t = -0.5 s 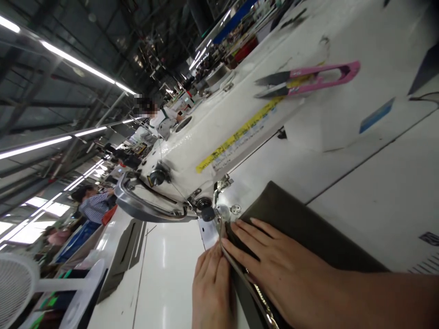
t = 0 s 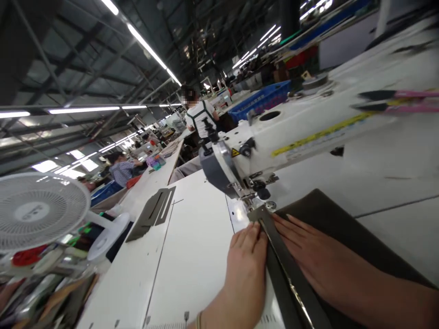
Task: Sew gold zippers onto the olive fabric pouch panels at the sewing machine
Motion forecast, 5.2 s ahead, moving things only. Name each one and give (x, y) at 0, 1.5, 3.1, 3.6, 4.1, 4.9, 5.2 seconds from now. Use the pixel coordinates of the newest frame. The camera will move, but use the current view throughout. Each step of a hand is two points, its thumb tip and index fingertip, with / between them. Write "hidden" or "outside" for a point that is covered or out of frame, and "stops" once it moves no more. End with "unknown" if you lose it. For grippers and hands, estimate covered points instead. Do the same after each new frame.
olive fabric pouch panel with gold zipper: (322, 256) (294, 225) (309, 236) (301, 230) (291, 211) (281, 196) (276, 201)
left hand: (261, 247)/(270, 235) (255, 227)/(260, 221) (256, 237)/(260, 228) (254, 229)/(259, 226) (251, 225)/(256, 220) (253, 226)/(254, 226) (253, 233)/(253, 227)
right hand: (287, 253)/(259, 228) (277, 234)/(251, 213) unknown

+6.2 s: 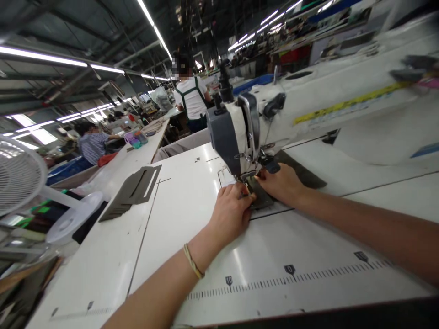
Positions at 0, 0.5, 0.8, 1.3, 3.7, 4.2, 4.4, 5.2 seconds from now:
olive fabric pouch panel with gold zipper: (281, 175) (283, 178) (283, 175) (280, 171) (290, 202) (295, 206) (296, 204) (300, 195)
left hand: (248, 210)/(257, 200) (251, 211)/(257, 210) (249, 208)/(255, 208) (245, 195)/(247, 197) (242, 199)/(246, 216) (333, 259)/(340, 235) (354, 258)/(348, 224) (241, 193)/(246, 195)
right hand: (259, 175)/(262, 180) (269, 206)/(253, 206) (267, 201)/(249, 204) (260, 190)/(253, 198) unknown

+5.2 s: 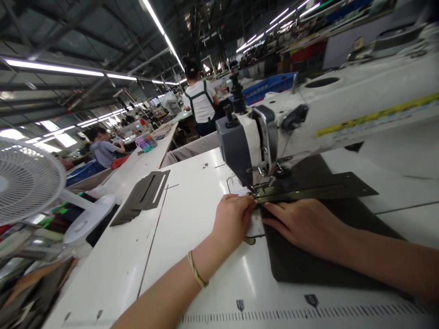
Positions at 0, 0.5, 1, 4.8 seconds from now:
olive fabric pouch panel with gold zipper: (319, 210) (318, 210) (320, 210) (322, 248)
left hand: (252, 205)/(257, 206) (257, 208)/(259, 209) (259, 206)/(258, 209) (257, 226)/(262, 226)
right hand: (266, 215)/(266, 209) (271, 207)/(261, 197) (271, 205)/(262, 199) unknown

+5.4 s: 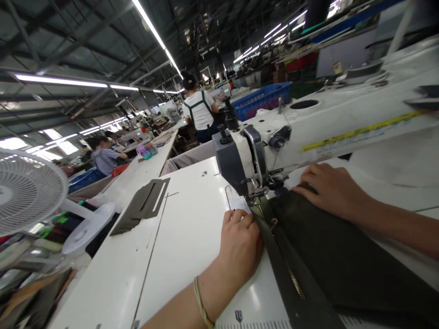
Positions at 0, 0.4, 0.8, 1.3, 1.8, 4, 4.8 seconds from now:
olive fabric pouch panel with gold zipper: (322, 256) (313, 254) (315, 257) (318, 250) (313, 241) (299, 221) (302, 213)
left hand: (256, 232)/(259, 238) (251, 227)/(260, 218) (263, 228)/(267, 223) (257, 224)/(264, 219) (257, 234)/(265, 231) (257, 232)/(258, 221) (257, 229)/(266, 225)
right hand: (296, 184)/(302, 188) (275, 226)/(264, 208) (278, 224)/(265, 208) (273, 218)/(261, 204) (315, 301)/(285, 275) (266, 208)/(269, 208) (286, 239)/(266, 237)

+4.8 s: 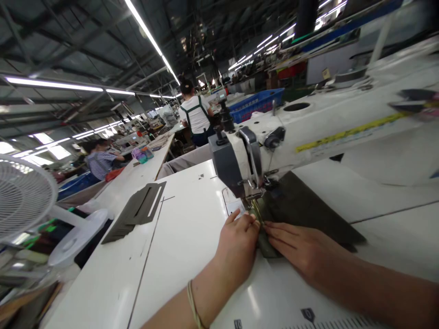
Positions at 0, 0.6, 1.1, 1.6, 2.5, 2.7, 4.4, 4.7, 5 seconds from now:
olive fabric pouch panel with gold zipper: (298, 215) (293, 204) (288, 204) (282, 195) (279, 196) (279, 195) (299, 240) (308, 230) (308, 223)
left hand: (254, 232)/(263, 228) (248, 232)/(258, 223) (261, 233)/(259, 225) (254, 219)/(252, 221) (252, 217)/(248, 221) (252, 217)/(248, 222) (245, 227)/(251, 240) (322, 296)/(338, 272) (371, 276)/(360, 241)
right hand: (284, 241)/(264, 240) (276, 232)/(259, 223) (279, 228)/(262, 221) (277, 210)/(255, 211) (268, 205)/(254, 209) (267, 206)/(255, 210) unknown

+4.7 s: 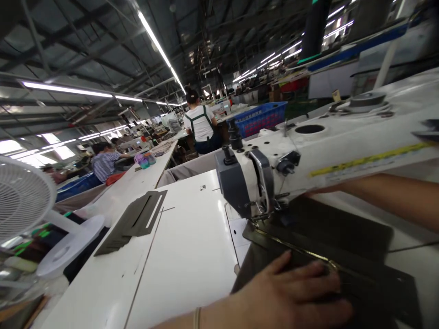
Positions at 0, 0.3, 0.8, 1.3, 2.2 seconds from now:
olive fabric pouch panel with gold zipper: (322, 260) (320, 249) (319, 258) (326, 254) (321, 250)
left hand: outside/(362, 318) (400, 324)/(383, 278) (253, 247)/(256, 237) (257, 240)/(263, 245) (256, 235)/(259, 241)

